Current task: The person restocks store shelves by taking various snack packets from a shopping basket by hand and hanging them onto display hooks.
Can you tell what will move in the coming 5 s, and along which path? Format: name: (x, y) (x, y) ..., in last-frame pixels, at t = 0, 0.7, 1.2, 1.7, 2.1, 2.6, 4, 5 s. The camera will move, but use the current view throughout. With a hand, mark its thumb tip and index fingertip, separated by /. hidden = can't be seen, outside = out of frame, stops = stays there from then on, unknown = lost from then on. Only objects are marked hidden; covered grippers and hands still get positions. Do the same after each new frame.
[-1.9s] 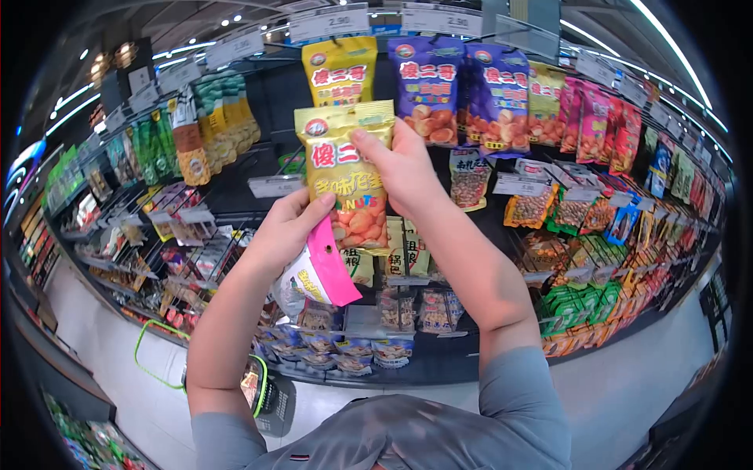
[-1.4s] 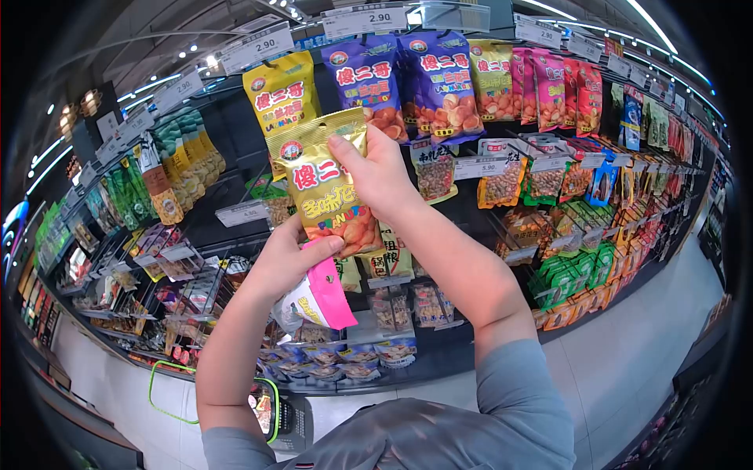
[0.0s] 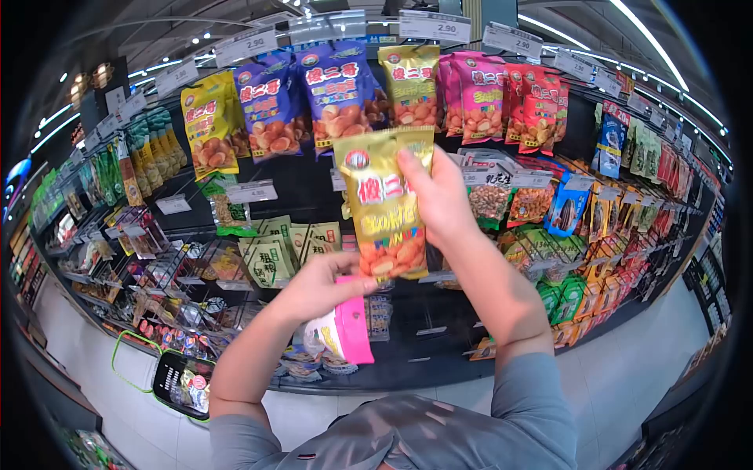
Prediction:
gold peanut snack bag: (386, 206) (437, 173) (429, 96) (428, 98) (417, 96) (422, 84) stops
pink peanut snack bag: (339, 327) (401, 296) (418, 223) (413, 213) (396, 221) (360, 220) (473, 184) (513, 158)
left hand: (376, 289)/(374, 266) (432, 235)/(429, 232) (422, 142)/(426, 157) (423, 138)/(425, 150) (402, 140)/(400, 160) (316, 114)/(327, 156) (463, 176)/(461, 169) (499, 166)/(495, 166)
right hand: (403, 154)/(393, 150) (451, 119)/(443, 109) (435, 41)/(433, 38) (432, 42)/(429, 39) (423, 52)/(424, 47) (429, 90)/(452, 60) (480, 200)/(473, 177) (527, 158)/(515, 151)

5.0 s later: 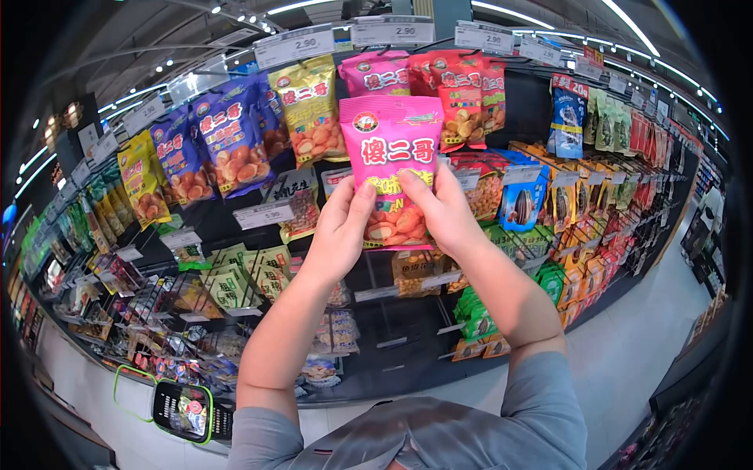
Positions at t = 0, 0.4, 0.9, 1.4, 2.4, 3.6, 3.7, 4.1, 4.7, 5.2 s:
pink peanut snack bag: (394, 172) (425, 192) (441, 183) (436, 161) (394, 107) (391, 98) stops
left hand: (371, 188)/(377, 184) (429, 202)/(420, 185) (451, 211)/(435, 191) (441, 205)/(431, 192) (381, 58)/(383, 62) (390, 36)/(382, 32) (391, 37)/(383, 33) (387, 40)/(386, 38) stops
right hand: (406, 170)/(401, 161) (451, 174)/(441, 159) (462, 134)/(452, 131) (457, 104)/(448, 103) (406, 48)/(398, 46) (400, 47)/(393, 40) (401, 45)/(393, 37) (401, 47)/(393, 39) (401, 44)/(397, 35) (396, 46)/(384, 50)

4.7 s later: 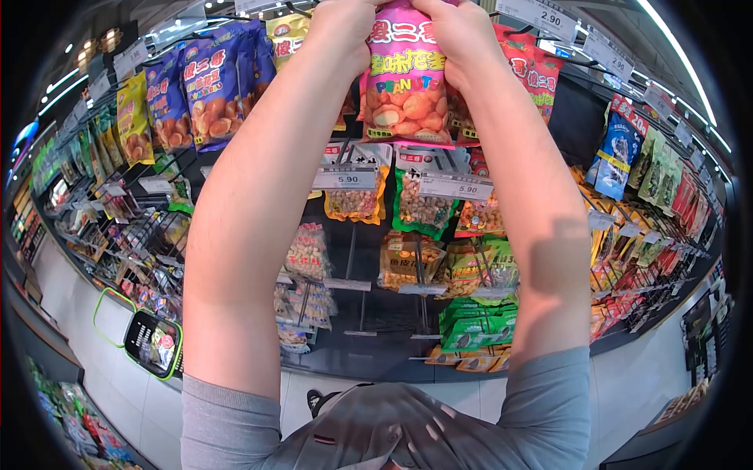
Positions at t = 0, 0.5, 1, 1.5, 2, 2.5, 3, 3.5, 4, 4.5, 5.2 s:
left hand: outside outside (396, 4)/outside (402, 53)/(392, 9) (398, 59)/(383, 17) (385, 66)/(365, 69) (144, 206)/(151, 170) outside (171, 446)/(176, 449) (159, 436)/(164, 441) (105, 361)/(108, 366)
right hand: outside (417, 0)/(401, 3) (411, 9)/(412, 7) (411, 39)/(435, 33) (429, 71)/(444, 51) (417, 98)/(433, 64) (417, 187)/(430, 156) (255, 381)/(261, 378) (233, 370)/(235, 371) (186, 338)/(187, 339) (138, 340)/(140, 341)

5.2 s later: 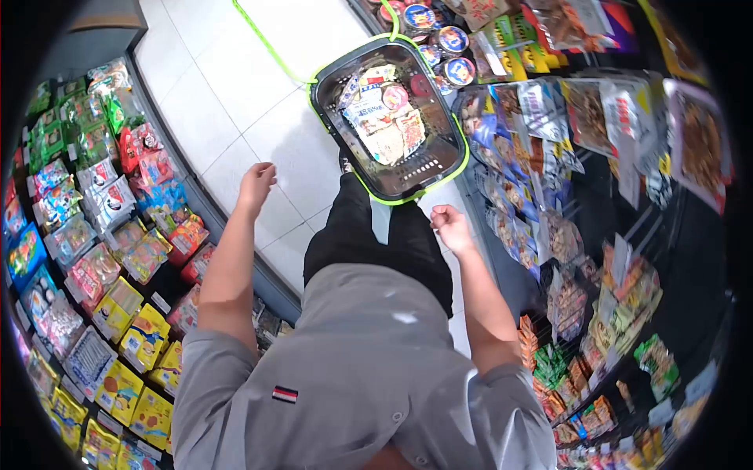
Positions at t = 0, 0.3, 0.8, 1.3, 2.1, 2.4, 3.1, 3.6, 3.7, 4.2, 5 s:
white and yellow clear peanut packet: (397, 136) (397, 136) (396, 134) (404, 131) (425, 92) (403, 26) (567, 211) (544, 253) (539, 243) (538, 221) (521, 295)
left hand: (274, 167)/(274, 169) (336, 162)/(331, 162) (348, 145)/(347, 149) (350, 141)/(350, 143) (369, 108)/(378, 100) outside/(374, 28) (578, 198)/(597, 159) (541, 237)/(553, 219) (541, 228)/(554, 208) (515, 221)/(544, 185) (504, 301)/(511, 278)
right hand: (432, 214)/(432, 214) (411, 184)/(413, 185) (397, 139)/(418, 135) (418, 134)/(424, 131) (462, 116)/(456, 97) (436, 94)/(460, 46) (562, 282)/(581, 236) (553, 271)/(571, 249) (552, 262)/(569, 241) (559, 241)/(572, 223) (546, 305)/(554, 291)

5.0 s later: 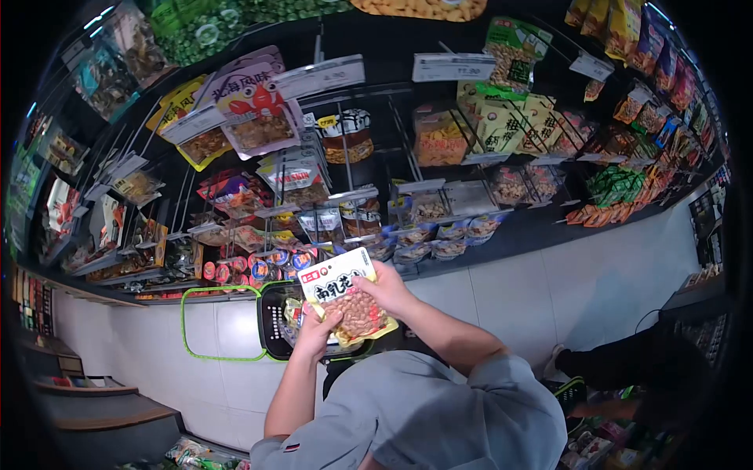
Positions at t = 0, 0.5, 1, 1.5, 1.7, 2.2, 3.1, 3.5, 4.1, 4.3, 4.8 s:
white and yellow clear peanut packet: (347, 298) (420, 290) (485, 261) (575, 201) (580, 200) (622, 175) (642, 166) (648, 129) (642, 119) stops
left hand: (341, 314)/(342, 302) (404, 325)/(405, 313) (465, 303)/(462, 295) (559, 233)/(556, 230) (564, 229)/(561, 227) (612, 201)/(606, 193) (640, 187)/(632, 180) (638, 140)/(628, 122) (641, 104)/(639, 94) stops
right hand: (354, 279)/(350, 270) (445, 271)/(440, 261) (516, 231)/(505, 226) (596, 179)/(589, 174) (604, 180)/(598, 174) (639, 159)/(632, 155) (652, 152)/(649, 149) (653, 117)/(648, 112) (651, 108)/(648, 103) stops

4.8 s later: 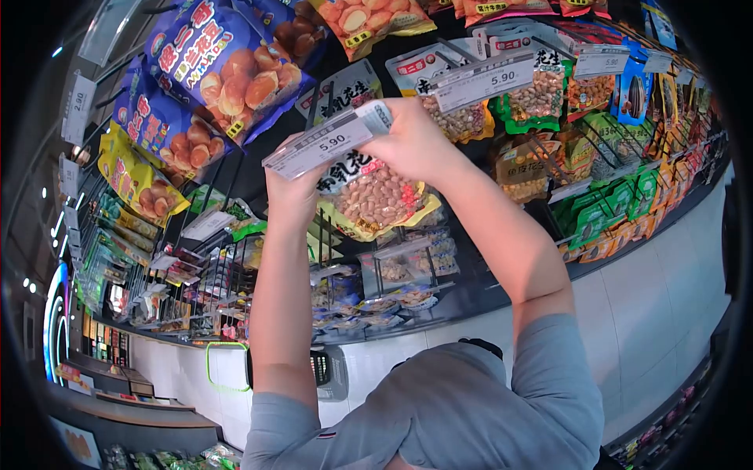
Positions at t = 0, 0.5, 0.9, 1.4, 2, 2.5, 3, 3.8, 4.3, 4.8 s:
white and yellow clear peanut packet: (367, 179) (368, 178) (362, 177) (354, 186) (346, 186) (362, 135) (356, 121) (356, 121) (356, 121) hidden
left hand: (332, 156)/(320, 136) (333, 157)/(322, 138) (332, 154)/(320, 139) (309, 165)/(290, 132) (301, 167)/(283, 138) (316, 125)/(309, 112) (332, 147)/(304, 139) outside (307, 446)/(310, 447) (270, 411)/(272, 414)
right hand: (353, 147)/(351, 138) (356, 143)/(355, 131) (368, 150)/(365, 141) (379, 240)/(385, 198) (387, 236)/(396, 191) (393, 149)/(401, 139) (411, 127)/(413, 115) (258, 361)/(256, 358) (353, 358)/(354, 359) (277, 360)/(279, 361)

